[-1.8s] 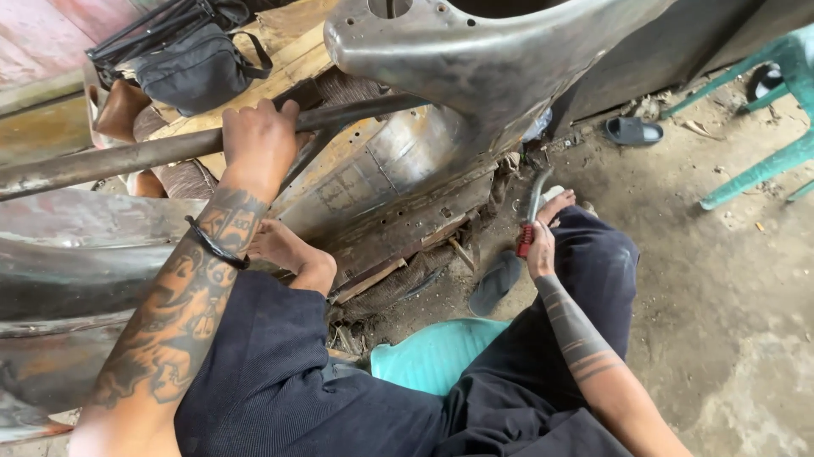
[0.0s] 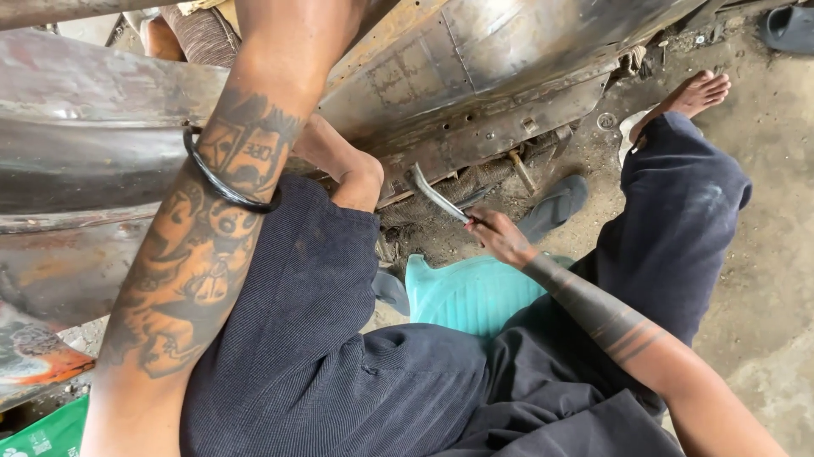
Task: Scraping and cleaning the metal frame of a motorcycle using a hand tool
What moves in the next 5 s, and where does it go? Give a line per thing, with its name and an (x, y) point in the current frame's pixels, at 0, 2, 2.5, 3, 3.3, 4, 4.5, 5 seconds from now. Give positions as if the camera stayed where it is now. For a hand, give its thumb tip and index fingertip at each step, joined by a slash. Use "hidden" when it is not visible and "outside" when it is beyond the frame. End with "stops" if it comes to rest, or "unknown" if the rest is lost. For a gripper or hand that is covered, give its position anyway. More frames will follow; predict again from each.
wire brush with red handle: (445, 204) (604, 144) (618, 150) (602, 122) (590, 121) (578, 118) stops
right hand: (473, 226)/(468, 224) (604, 178)/(607, 161) (619, 170)/(621, 165) (599, 142)/(602, 133) (585, 134)/(589, 129) (573, 135)/(578, 124) stops

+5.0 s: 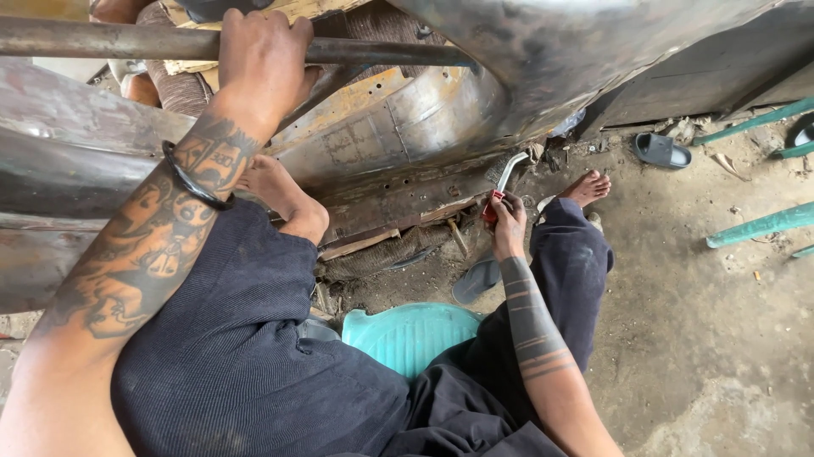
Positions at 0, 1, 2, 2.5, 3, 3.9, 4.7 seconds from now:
wire brush with red handle: (500, 187) (490, 193) (491, 192) (486, 195) (490, 193) (486, 196) (483, 195)
right hand: (495, 198)/(500, 193) (485, 205)/(491, 197) (486, 206)/(491, 197) (483, 208)/(488, 201) (483, 207)/(489, 199) (479, 208)/(485, 199) (476, 211)/(483, 201)

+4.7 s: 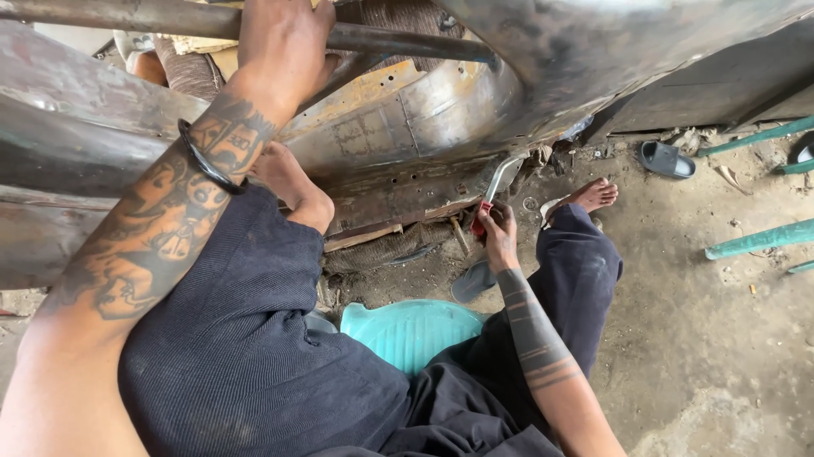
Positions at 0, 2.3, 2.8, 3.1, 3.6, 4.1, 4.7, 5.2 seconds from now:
left hand: (340, 52)/(309, 24) (299, 60)/(290, 39) (239, 151)/(209, 153) (243, 151)/(217, 153) (234, 149)/(204, 162) (305, 59)/(275, 54) (332, 54)/(303, 23) (329, 58)/(302, 24)

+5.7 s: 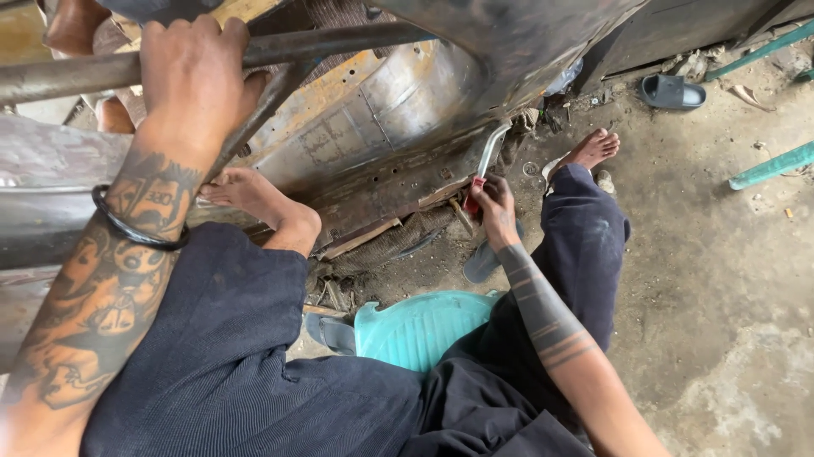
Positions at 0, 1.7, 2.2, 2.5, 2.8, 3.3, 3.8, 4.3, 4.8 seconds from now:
wire brush with red handle: (482, 170) (491, 167) (490, 171) (493, 168) (502, 163) (493, 169) (504, 168) (503, 169) (513, 164)
right hand: (475, 188)/(480, 178) (482, 188)/(490, 174) (482, 192)/(488, 177) (487, 188)/(494, 172) (493, 186)/(500, 169) (491, 187)/(494, 175) (502, 181)/(505, 170) (499, 180)/(507, 161) (505, 178)/(515, 157)

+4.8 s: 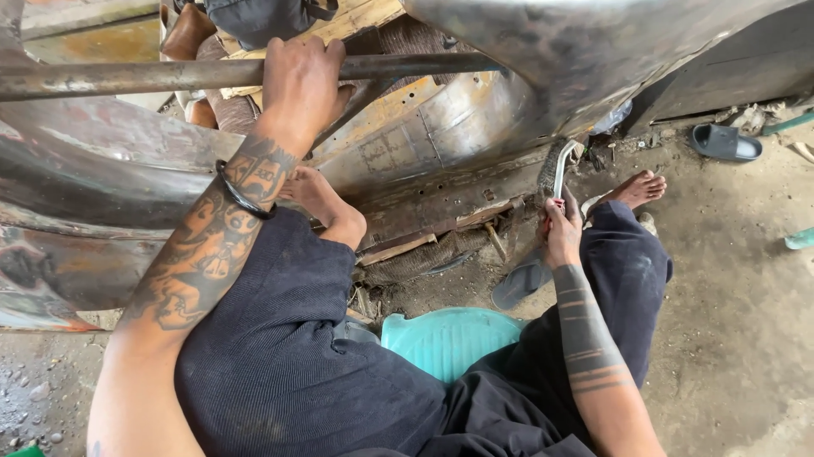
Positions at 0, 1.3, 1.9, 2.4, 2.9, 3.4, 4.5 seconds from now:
right hand: (548, 203)/(560, 185) (554, 199)/(563, 183) (549, 205)/(548, 190) (554, 202)/(555, 187) (556, 202)/(557, 186) (541, 209)/(556, 186) (552, 220)/(562, 188)

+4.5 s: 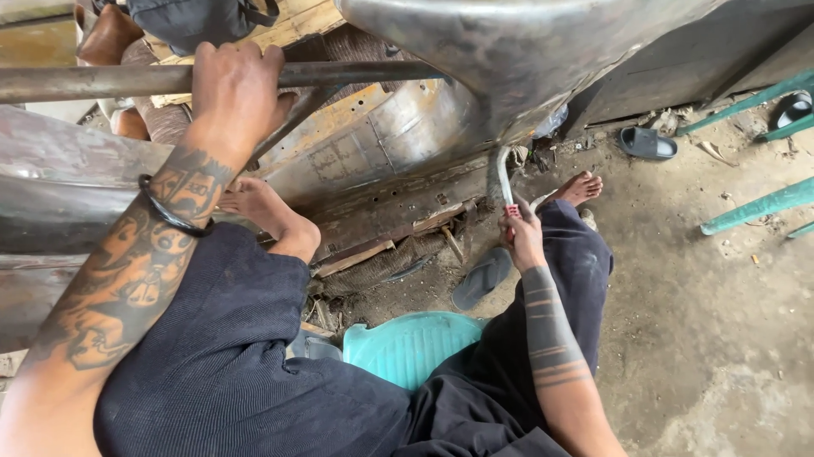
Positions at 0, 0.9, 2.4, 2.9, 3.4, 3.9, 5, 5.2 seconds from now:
wire brush with red handle: (507, 196) (491, 197) stops
right hand: (503, 222)/(510, 191) (491, 212)/(494, 194) (486, 204)/(484, 207) stops

